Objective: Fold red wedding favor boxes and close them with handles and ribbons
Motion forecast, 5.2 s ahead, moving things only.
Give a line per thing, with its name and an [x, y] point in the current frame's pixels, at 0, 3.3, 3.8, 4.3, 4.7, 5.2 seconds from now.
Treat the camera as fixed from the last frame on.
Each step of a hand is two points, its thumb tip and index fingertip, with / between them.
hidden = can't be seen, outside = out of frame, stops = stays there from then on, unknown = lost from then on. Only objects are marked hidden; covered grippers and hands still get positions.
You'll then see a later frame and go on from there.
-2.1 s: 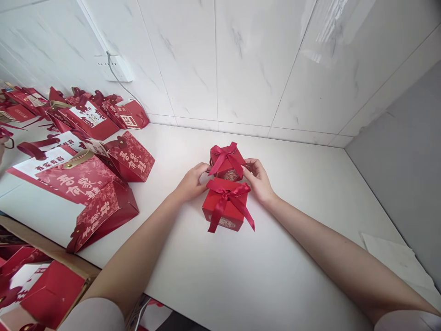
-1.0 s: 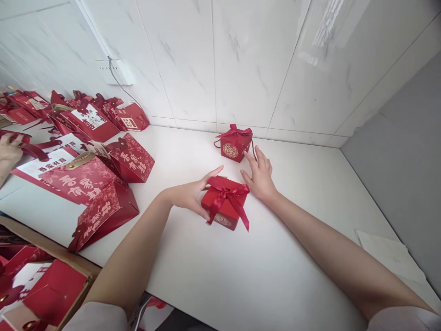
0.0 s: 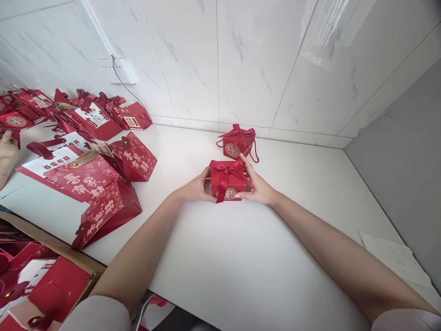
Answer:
red floral favor bag with gold handle: [107, 211] [107, 211] [107, 211] [107, 211] [188, 140] [187, 137]
red favor bag with white panel: [50, 165] [50, 165] [72, 150] [123, 133] [127, 131] [127, 131]
red favor bag with white panel: [73, 143] [111, 149] [110, 149] [139, 136] [145, 131] [145, 131]
red favor bag with white panel: [103, 151] [129, 145] [129, 143] [156, 135] [161, 132] [161, 132]
left hand: [220, 202]/[223, 168] [136, 162]/[122, 156] [50, 173]/[56, 174] [128, 146]/[118, 147] [186, 159]/[182, 151] [193, 152]/[193, 147]
right hand: [234, 196]/[241, 153] [231, 192]/[236, 157] stops

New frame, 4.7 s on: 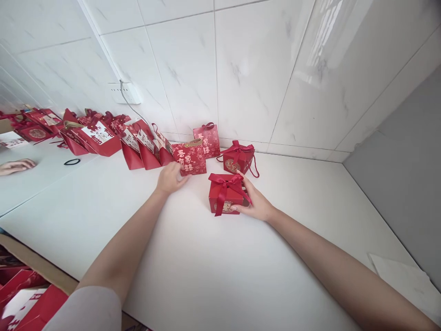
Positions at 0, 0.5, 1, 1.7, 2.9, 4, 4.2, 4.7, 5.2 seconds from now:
red favor box with ribbon bow: [226, 194] [227, 195] [235, 186] [226, 180] [232, 185] [230, 185] [229, 185] [223, 180] [206, 174]
left hand: [189, 175]/[185, 167] [195, 168]/[196, 163] [223, 189]/[219, 167] [206, 175]/[226, 177] [220, 187]/[225, 175] [212, 180]/[225, 175] [218, 185]/[226, 175] [210, 177]/[223, 174] [198, 172]/[218, 175]
right hand: [231, 207]/[237, 170] [233, 208]/[240, 169] [247, 182]/[237, 173] [245, 184]/[239, 171] [246, 183]/[239, 174] [245, 187]/[241, 168] [243, 189]/[241, 170] [247, 185]/[241, 170] [243, 187]/[239, 172]

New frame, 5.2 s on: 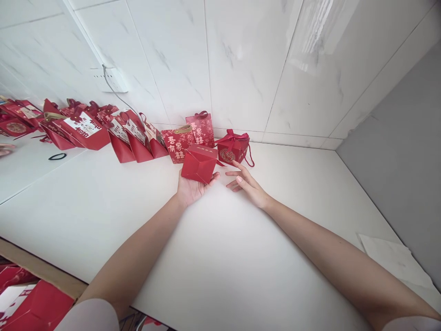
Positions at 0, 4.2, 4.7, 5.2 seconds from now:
red favor box with bow and cord handles: [233, 148] [233, 148] [233, 148] [224, 168]
right hand: [236, 176]/[233, 161] [236, 186]/[236, 188] [236, 171]/[238, 160] [227, 174]/[242, 144]

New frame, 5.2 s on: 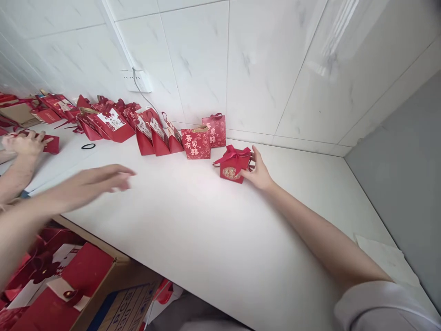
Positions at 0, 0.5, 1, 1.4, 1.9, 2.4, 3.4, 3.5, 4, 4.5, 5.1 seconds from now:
red favor box with bow and cord handles: [234, 165] [239, 181] [237, 187] [239, 186] [241, 187] [239, 191] [241, 191] [242, 190] [242, 205] stops
left hand: [133, 180]/[133, 177] [240, 169]/[239, 166] [229, 179]/[230, 176] [228, 177]/[230, 176] [237, 178]/[235, 185] [241, 187]/[224, 183] [244, 189]/[229, 185] [243, 190]/[230, 186] [240, 203]/[231, 193] [239, 204]/[231, 198] [238, 206]/[230, 202]
right hand: [237, 170]/[252, 145] [242, 195]/[259, 162] [240, 202]/[237, 199] [230, 218]/[223, 215] [228, 218]/[221, 206] [231, 220]/[217, 215] [229, 219]/[215, 211] [231, 220]/[215, 213] [255, 186]/[257, 196] [252, 199]/[258, 207] [254, 203]/[259, 213]

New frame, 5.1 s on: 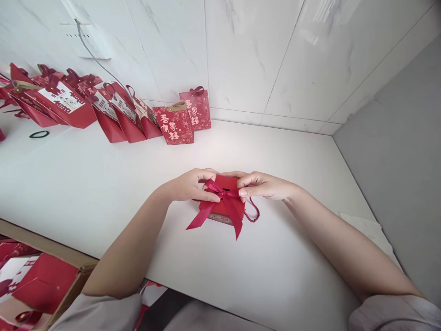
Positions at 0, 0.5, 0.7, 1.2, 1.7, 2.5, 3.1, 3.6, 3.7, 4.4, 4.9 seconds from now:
red favor box with bow and cord handles: [224, 200] [225, 199] [225, 199] [226, 197] [225, 196] [226, 189] stops
left hand: [222, 199]/[213, 194] [222, 187]/[210, 199] [224, 196]/[208, 200] [223, 187]/[211, 202] [216, 187]/[196, 199] [223, 191]/[218, 189] [223, 187]/[205, 190] [221, 181]/[206, 190] [219, 176]/[209, 189] [224, 185]/[201, 186] [225, 189]/[200, 187]
right hand: [239, 195]/[245, 204] [238, 193]/[248, 203] [239, 193]/[250, 203] [241, 189]/[251, 198] [242, 187]/[251, 199] [237, 175]/[244, 175] [241, 201]/[262, 206] [245, 204]/[264, 209] [248, 201]/[264, 210] [216, 214]/[203, 213] [222, 215]/[216, 231]

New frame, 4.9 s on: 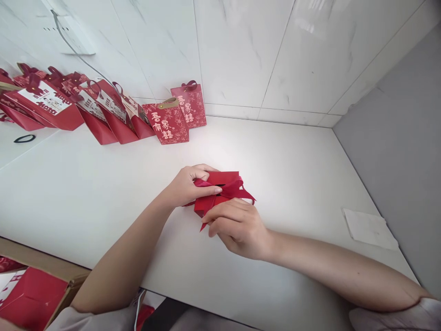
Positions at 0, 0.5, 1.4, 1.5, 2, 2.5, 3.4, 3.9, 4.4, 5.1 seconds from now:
red favor box with bow and cord handles: [220, 191] [219, 194] [219, 197] [219, 197] [219, 197] [222, 200] [223, 199] [224, 199] [224, 199] [218, 201]
left hand: [222, 191]/[195, 189] [223, 190]/[199, 195] [216, 199]/[204, 192] [216, 199]/[213, 188] [219, 194]/[217, 191] [221, 198]/[219, 195] [217, 198]/[221, 197] [219, 198]/[221, 197] [220, 197]/[219, 193] [209, 191]/[198, 202]
right hand: [220, 220]/[214, 237] [208, 234]/[206, 245] [224, 181]/[229, 194] [225, 192]/[231, 198] [228, 197]/[227, 194] [228, 192]/[247, 200] [228, 189]/[241, 195] [232, 179]/[238, 196] [236, 182]/[247, 195] [236, 193]/[248, 205]

